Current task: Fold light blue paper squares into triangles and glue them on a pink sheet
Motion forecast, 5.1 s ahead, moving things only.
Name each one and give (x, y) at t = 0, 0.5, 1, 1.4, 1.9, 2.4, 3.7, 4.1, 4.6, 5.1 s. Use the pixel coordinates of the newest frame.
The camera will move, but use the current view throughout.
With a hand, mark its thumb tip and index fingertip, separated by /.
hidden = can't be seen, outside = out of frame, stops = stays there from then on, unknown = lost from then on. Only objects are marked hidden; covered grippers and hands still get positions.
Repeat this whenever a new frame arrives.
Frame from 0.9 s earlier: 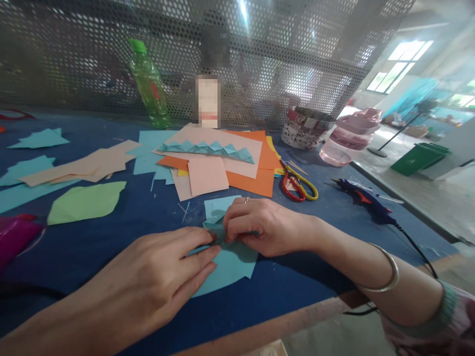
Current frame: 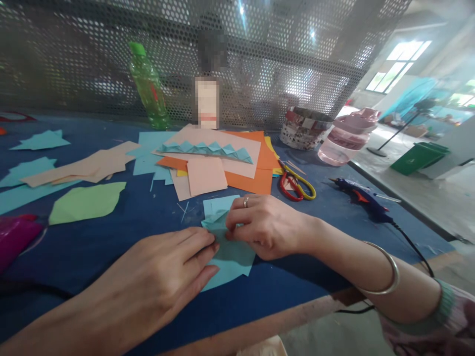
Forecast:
left hand: (217, 263)/(219, 260) (217, 259)/(218, 261) (211, 259)/(218, 260) (213, 253)/(220, 243) (209, 261)/(221, 255) (210, 263)/(220, 255) (218, 260)/(218, 257) (220, 259)/(218, 258) stops
right hand: (238, 232)/(241, 245) (237, 238)/(237, 247) (237, 220)/(227, 228) (233, 228)/(226, 235) (230, 229)/(222, 233) (234, 229)/(226, 240) (242, 230)/(233, 246) (239, 234)/(241, 246) (239, 237)/(241, 247) (239, 239)/(239, 247)

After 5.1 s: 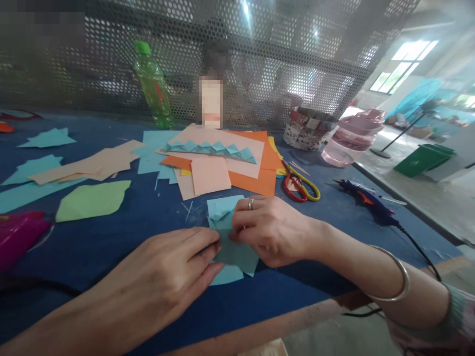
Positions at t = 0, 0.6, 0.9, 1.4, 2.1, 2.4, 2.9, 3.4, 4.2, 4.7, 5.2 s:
small folded light blue paper: (225, 228) (222, 226) (224, 228) (229, 224) (225, 220) (218, 225) (213, 227) (215, 233) (216, 223) (216, 224) (217, 229)
left hand: (225, 259)/(222, 262) (221, 255)/(214, 270) (221, 253)/(217, 265) (217, 261)/(223, 260) (214, 257)/(225, 253) (205, 225)/(211, 207) (204, 221)/(204, 229) (197, 231)/(212, 232) (207, 224)/(195, 235) (211, 224)/(206, 224) (211, 227)/(207, 231)
right hand: (243, 239)/(243, 248) (238, 248)/(244, 254) (241, 244)/(248, 251) (246, 204)/(228, 206) (228, 222)/(235, 215) (227, 218)/(237, 219) (219, 228)/(222, 227) (224, 229)/(227, 234) (223, 229)/(237, 232) (224, 230)/(230, 222) (230, 228)/(229, 231)

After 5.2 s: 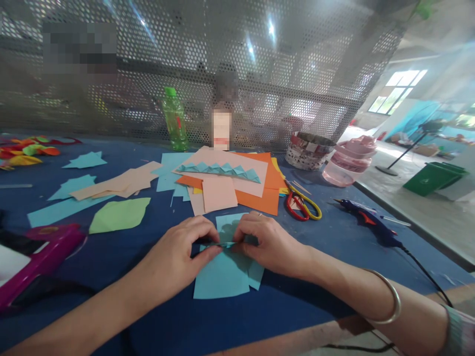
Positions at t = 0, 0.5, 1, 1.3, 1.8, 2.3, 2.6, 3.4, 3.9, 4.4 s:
small folded light blue paper: (226, 244) (224, 234) (225, 228) (226, 228) (226, 232) (225, 234) (224, 235) (226, 230) (223, 237) (226, 242)
left hand: (221, 242)/(217, 246) (223, 247)/(215, 229) (221, 236)/(219, 238) (220, 233)/(220, 233) (226, 235)/(222, 229) (230, 236)/(222, 236) (230, 235)/(222, 235) (227, 241)/(219, 249) (227, 250)/(211, 260) (231, 250)/(215, 265)
right hand: (238, 243)/(237, 246) (237, 231)/(236, 240) (227, 239)/(235, 238) (226, 236)/(240, 240) (229, 238)/(241, 247) (230, 241)/(242, 248) (227, 241)/(237, 239) (229, 239)/(230, 222) (226, 246)/(226, 218) (226, 256)/(222, 220)

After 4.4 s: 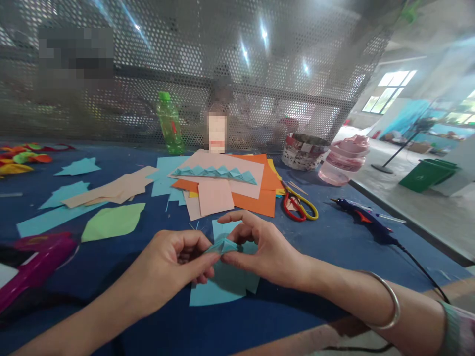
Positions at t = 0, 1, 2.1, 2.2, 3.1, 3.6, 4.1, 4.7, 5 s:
small folded light blue paper: (222, 246) (219, 236) (218, 235) (220, 233) (219, 235) (221, 236) (219, 250) stops
left hand: (226, 255)/(211, 270) (218, 244)/(204, 261) (218, 246)/(197, 261) (217, 246)/(199, 260) (204, 244)/(190, 259) (217, 239)/(206, 233) (216, 260)/(209, 254) (211, 258)/(210, 256) (211, 254)/(213, 249)
right hand: (222, 261)/(217, 224) (225, 251)/(220, 215) (232, 242)/(220, 212) (232, 241)/(221, 213) (233, 237)/(222, 213) (228, 245)/(221, 218) (231, 241)/(230, 246) (230, 259)/(225, 253) (231, 258)/(225, 253)

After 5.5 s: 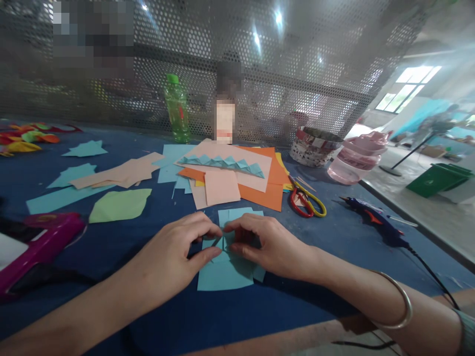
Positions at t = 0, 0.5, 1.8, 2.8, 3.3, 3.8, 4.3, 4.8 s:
left hand: (220, 244)/(221, 240) (221, 252)/(216, 244) (212, 242)/(219, 252) (204, 249)/(216, 267) (205, 250)/(223, 264) (216, 245)/(223, 253) (216, 244)/(225, 248) (215, 244)/(217, 256)
right hand: (233, 247)/(224, 237) (228, 253)/(224, 240) (235, 249)/(229, 252) (237, 249)/(229, 257) (244, 252)/(232, 262) (231, 252)/(226, 253) (234, 247)/(234, 253) (234, 245)/(235, 253)

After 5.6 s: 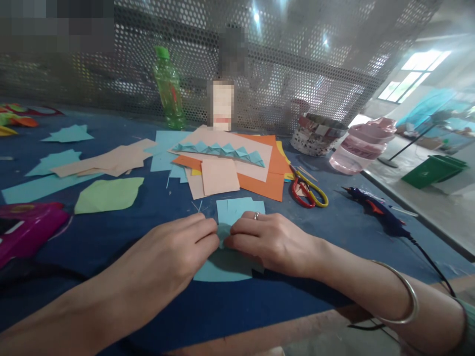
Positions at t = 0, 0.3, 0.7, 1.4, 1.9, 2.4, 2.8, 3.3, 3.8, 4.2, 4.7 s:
left hand: (205, 242)/(210, 262) (200, 246)/(214, 259) (202, 249)/(216, 258) (208, 239)/(210, 255) (208, 245)/(215, 254) (209, 249)/(210, 261) (202, 255)/(218, 260) (196, 246)/(210, 258) (216, 264)/(229, 254) (209, 263)/(222, 250) (207, 268)/(218, 264)
right hand: (238, 242)/(233, 250) (235, 247)/(233, 251) (235, 247)/(237, 252) (234, 240)/(234, 245) (236, 242)/(236, 247) (235, 245)/(238, 249) (242, 251)/(238, 253) (237, 249)/(247, 255) stops

